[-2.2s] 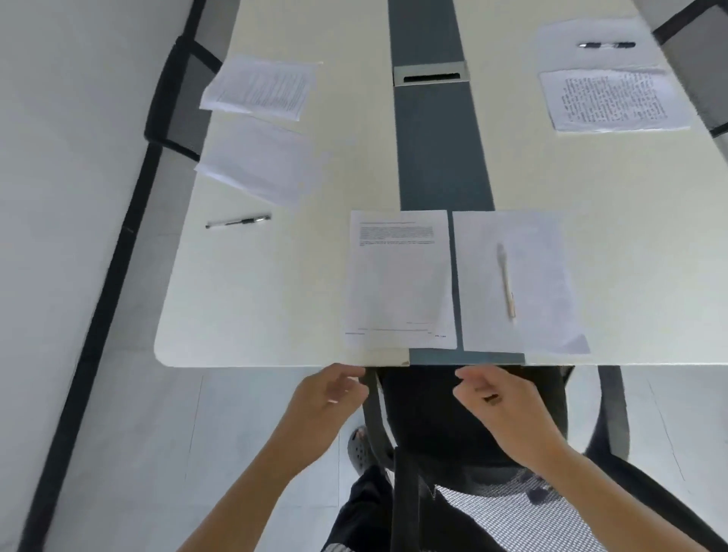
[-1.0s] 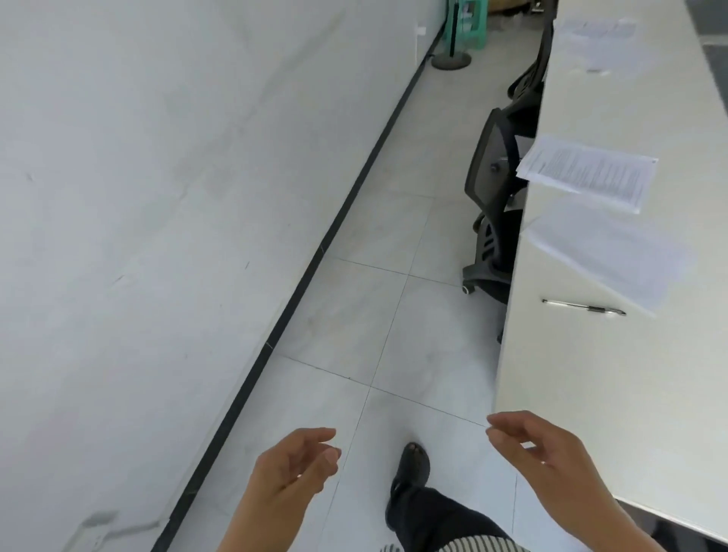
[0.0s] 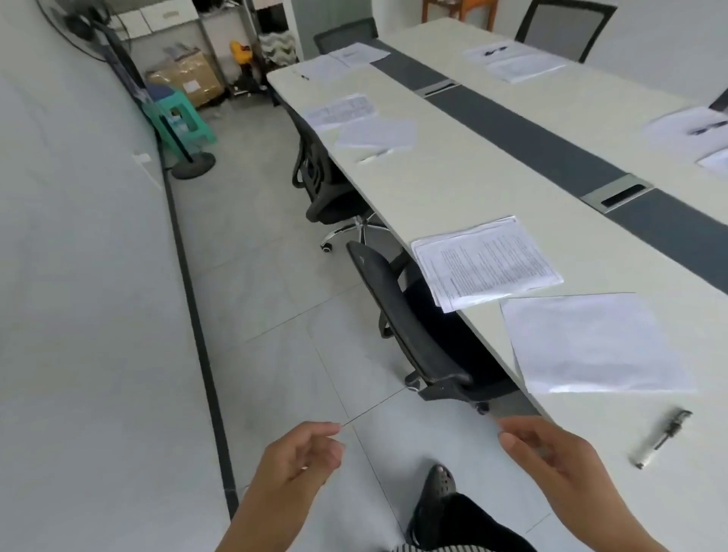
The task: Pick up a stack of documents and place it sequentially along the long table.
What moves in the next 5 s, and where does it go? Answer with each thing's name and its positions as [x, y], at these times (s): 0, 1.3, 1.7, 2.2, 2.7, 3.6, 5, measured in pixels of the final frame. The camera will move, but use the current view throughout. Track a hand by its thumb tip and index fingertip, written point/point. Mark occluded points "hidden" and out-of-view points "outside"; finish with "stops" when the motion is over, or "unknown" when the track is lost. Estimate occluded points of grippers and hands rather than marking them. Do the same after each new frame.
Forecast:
stack of printed text documents: [486, 263] [479, 265] [491, 219] [506, 219] [477, 248] [483, 249] [483, 249]
blank white paper: [594, 343] [594, 343] [594, 343] [594, 343] [594, 343] [551, 330] [548, 351]
clear pen with black cap: [663, 439] [663, 439] [663, 439] [663, 439] [663, 439] [663, 439] [541, 302]
left hand: [340, 447]/[346, 436] [423, 254]/[440, 248] [452, 210]/[459, 191] [472, 190]/[476, 188] [439, 208]/[443, 205] [441, 256]/[461, 244] [459, 261]/[470, 248]
right hand: [502, 445]/[498, 438] [483, 262]/[480, 277] [498, 216]/[495, 230] [493, 232]/[506, 230] [492, 262]/[490, 267] [493, 314]/[530, 309] [529, 308]/[531, 314]

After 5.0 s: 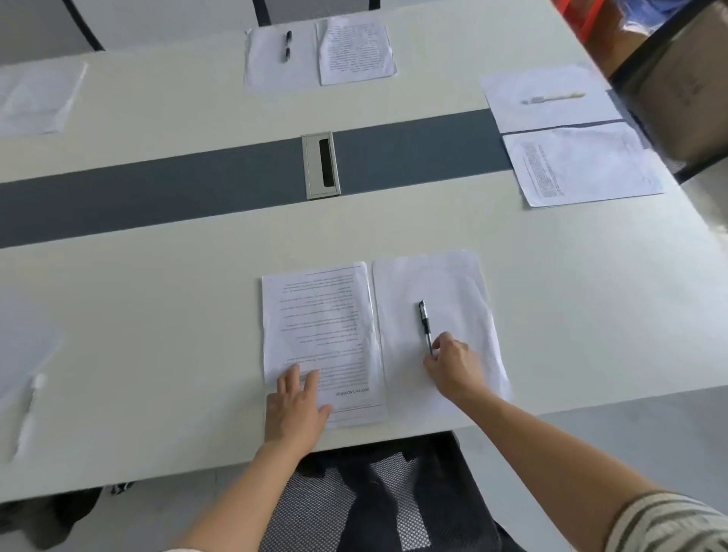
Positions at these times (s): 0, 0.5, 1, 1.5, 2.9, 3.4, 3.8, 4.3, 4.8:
left hand: [332, 397]/[315, 365] [317, 389]/[314, 373] outside outside outside outside outside outside outside
right hand: [435, 355]/[438, 353] [416, 366]/[422, 358] outside outside outside outside outside outside outside

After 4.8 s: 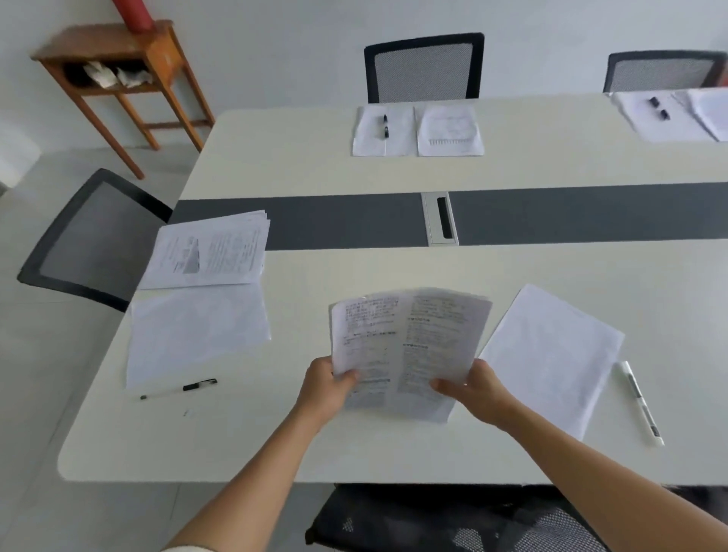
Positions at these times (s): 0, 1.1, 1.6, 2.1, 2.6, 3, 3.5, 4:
stack of two-column printed documents: [406, 353] [390, 367] stops
blank white paper: [551, 357] [515, 363] [502, 370] stops
white pen: [642, 402] [642, 402] [642, 402] [613, 388] [503, 374] [496, 370] stops
left hand: [357, 370]/[364, 362] [383, 427]/[378, 387] [386, 427]/[381, 388] [386, 428]/[381, 387] [386, 429]/[379, 389] [373, 414]/[367, 395] outside outside
right hand: [432, 384]/[429, 366] [497, 426]/[501, 380] [498, 440]/[493, 389] [620, 406]/[621, 403] [516, 393]/[515, 390] [482, 388]/[483, 375] outside outside

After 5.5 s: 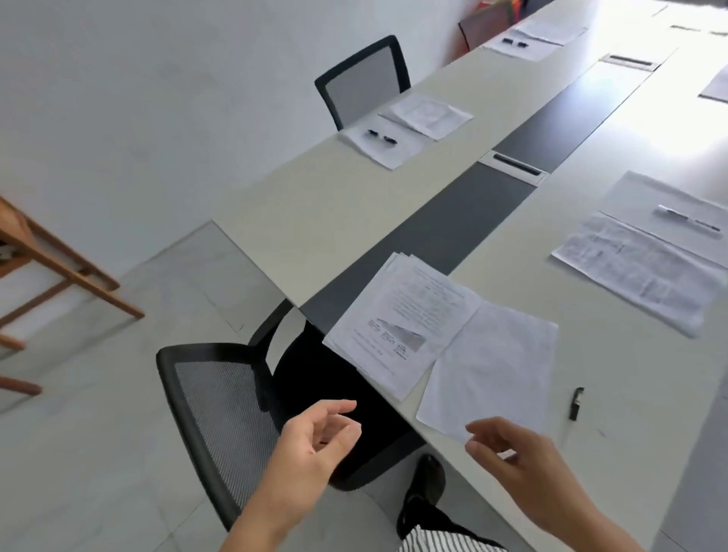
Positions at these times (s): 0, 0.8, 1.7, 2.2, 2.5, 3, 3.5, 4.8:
stack of documents with a chart: [402, 322] [407, 320] [394, 274] [384, 294] [372, 289] stops
blank white paper: [491, 376] [491, 376] [491, 376] [491, 376] [491, 376] [459, 363] [443, 352] [445, 351]
clear pen with black cap: [572, 418] [572, 418] [572, 418] [572, 418] [572, 418] [572, 418] [572, 418] [443, 346]
left hand: [359, 430]/[360, 408] [365, 319]/[357, 311] [344, 283]/[345, 287] [314, 298]/[311, 289] [342, 325]/[343, 306] [351, 338]/[350, 310] [355, 337]/[353, 308] [379, 347]/[380, 324]
right hand: [469, 453]/[467, 441] [441, 399]/[441, 393] [403, 300]/[403, 285] [390, 309]/[398, 313] [393, 307]/[400, 322] [424, 357]/[451, 328] [414, 340]/[445, 322] [430, 343]/[444, 351]

